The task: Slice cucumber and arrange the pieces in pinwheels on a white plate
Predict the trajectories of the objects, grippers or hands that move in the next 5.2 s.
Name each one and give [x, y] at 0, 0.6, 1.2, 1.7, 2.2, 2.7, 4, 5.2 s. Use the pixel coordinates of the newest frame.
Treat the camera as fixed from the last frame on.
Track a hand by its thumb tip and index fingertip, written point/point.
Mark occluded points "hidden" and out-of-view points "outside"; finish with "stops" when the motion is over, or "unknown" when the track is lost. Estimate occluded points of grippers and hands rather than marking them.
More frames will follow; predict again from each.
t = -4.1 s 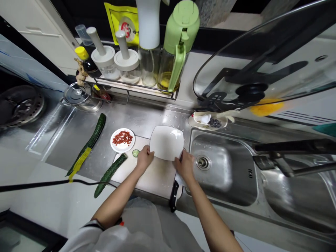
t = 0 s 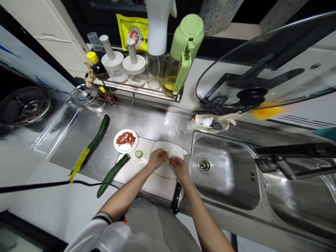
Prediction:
thin cucumber slice: [168, 159] [168, 149] stops
left hand: [168, 154]/[167, 155] [168, 145]/[167, 145] [167, 145]/[167, 145] [167, 145]/[167, 145] [167, 145]/[167, 145] [158, 147]/[159, 144] [138, 157]/[137, 151] [143, 157]/[144, 156]
right hand: [171, 160]/[170, 161] [173, 151]/[171, 151] [171, 155]/[168, 149] [168, 155]/[168, 148] [168, 156]/[168, 148] [171, 160]/[171, 152] [170, 169]/[168, 163] [166, 167]/[163, 162]

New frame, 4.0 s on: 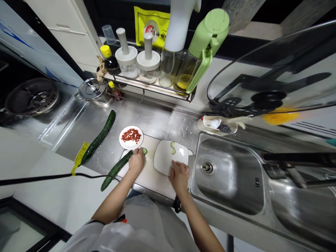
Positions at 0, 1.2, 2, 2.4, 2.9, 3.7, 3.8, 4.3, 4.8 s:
thin cucumber slice: [144, 150] [148, 153] [163, 164] [165, 167] [166, 165] [174, 152] stops
left hand: [142, 154]/[142, 149] [148, 155]/[148, 154] [163, 158]/[159, 167] [166, 163]/[163, 168] [167, 162]/[164, 166] [171, 151]/[171, 151] [171, 150]/[171, 149] [171, 148]/[172, 145] [171, 149]/[171, 144]
right hand: [174, 168]/[172, 162] [170, 166]/[168, 160] [167, 165]/[166, 165] [168, 166]/[166, 167] [168, 164]/[167, 167] [176, 151]/[175, 155] [177, 149]/[176, 153] [177, 146]/[175, 148] [177, 146]/[176, 148]

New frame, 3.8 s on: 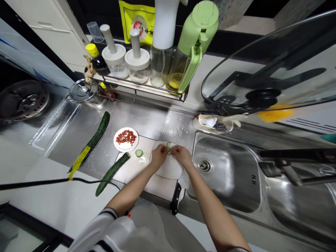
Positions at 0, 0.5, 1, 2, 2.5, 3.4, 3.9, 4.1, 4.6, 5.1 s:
left hand: [167, 150]/[167, 149] [167, 149]/[168, 145] [167, 149]/[167, 145] [168, 149]/[168, 148] [166, 147]/[170, 145] [164, 149]/[166, 148] [160, 149]/[161, 147] [145, 152]/[146, 147] [137, 155]/[136, 152] [137, 154]/[137, 153]
right hand: [173, 150]/[172, 154] [173, 147]/[171, 148] [173, 146]/[172, 148] [175, 153]/[172, 148] [172, 158]/[169, 152] [171, 157]/[168, 149] [171, 157]/[167, 149] [171, 157]/[168, 149] [170, 159]/[168, 151] [168, 168]/[166, 160]

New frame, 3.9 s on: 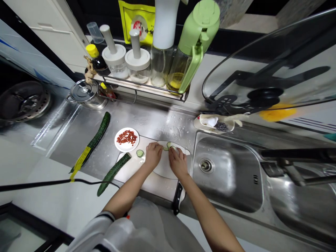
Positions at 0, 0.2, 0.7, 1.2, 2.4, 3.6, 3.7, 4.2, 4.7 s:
thin cucumber slice: hidden hidden hidden [140, 153] [166, 174] [177, 162] stops
left hand: [160, 149]/[162, 147] [146, 152]/[147, 148] [138, 155]/[137, 152] [137, 154]/[138, 153] [165, 168]/[166, 170] [173, 162]/[174, 162] stops
right hand: [172, 157]/[168, 150] [172, 157]/[168, 149] [171, 159]/[169, 151] [169, 168]/[167, 161] [168, 172]/[166, 173] [183, 161]/[182, 163] [182, 161]/[181, 162] [182, 171]/[182, 164] [177, 172]/[181, 164]

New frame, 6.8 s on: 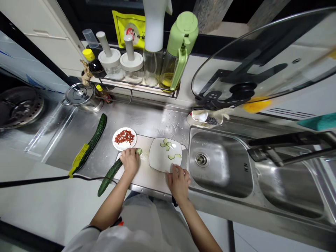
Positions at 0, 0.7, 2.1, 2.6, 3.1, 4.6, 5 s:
thin cucumber slice: [139, 151] [139, 151] [165, 166] [171, 166] [175, 159] stops
right hand: [170, 173]/[173, 165] [170, 174]/[171, 166] [169, 167]/[167, 167] [173, 167]/[172, 168] [179, 163]/[177, 161] stops

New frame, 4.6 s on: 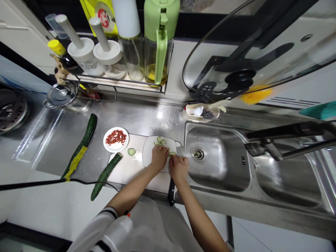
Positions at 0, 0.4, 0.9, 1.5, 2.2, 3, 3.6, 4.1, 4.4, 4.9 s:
thin cucumber slice: hidden hidden hidden hidden [131, 151] [132, 152] [149, 164] [154, 166] [155, 163] [157, 162]
left hand: [168, 151]/[168, 151] [168, 151]/[168, 152] [144, 152]/[146, 149] [130, 155]/[131, 152] [130, 154]/[129, 150] [130, 153]/[131, 153] [148, 162]/[148, 162] [153, 159]/[154, 163] [155, 161]/[155, 158] [156, 159]/[157, 158]
right hand: [172, 160]/[171, 157] [172, 160]/[171, 158] [172, 162]/[171, 158] [169, 163]/[169, 155] [168, 163]/[168, 155] [168, 165]/[169, 157] [153, 162]/[152, 158] [156, 165]/[155, 165] [159, 165]/[157, 164] [162, 166]/[159, 165]

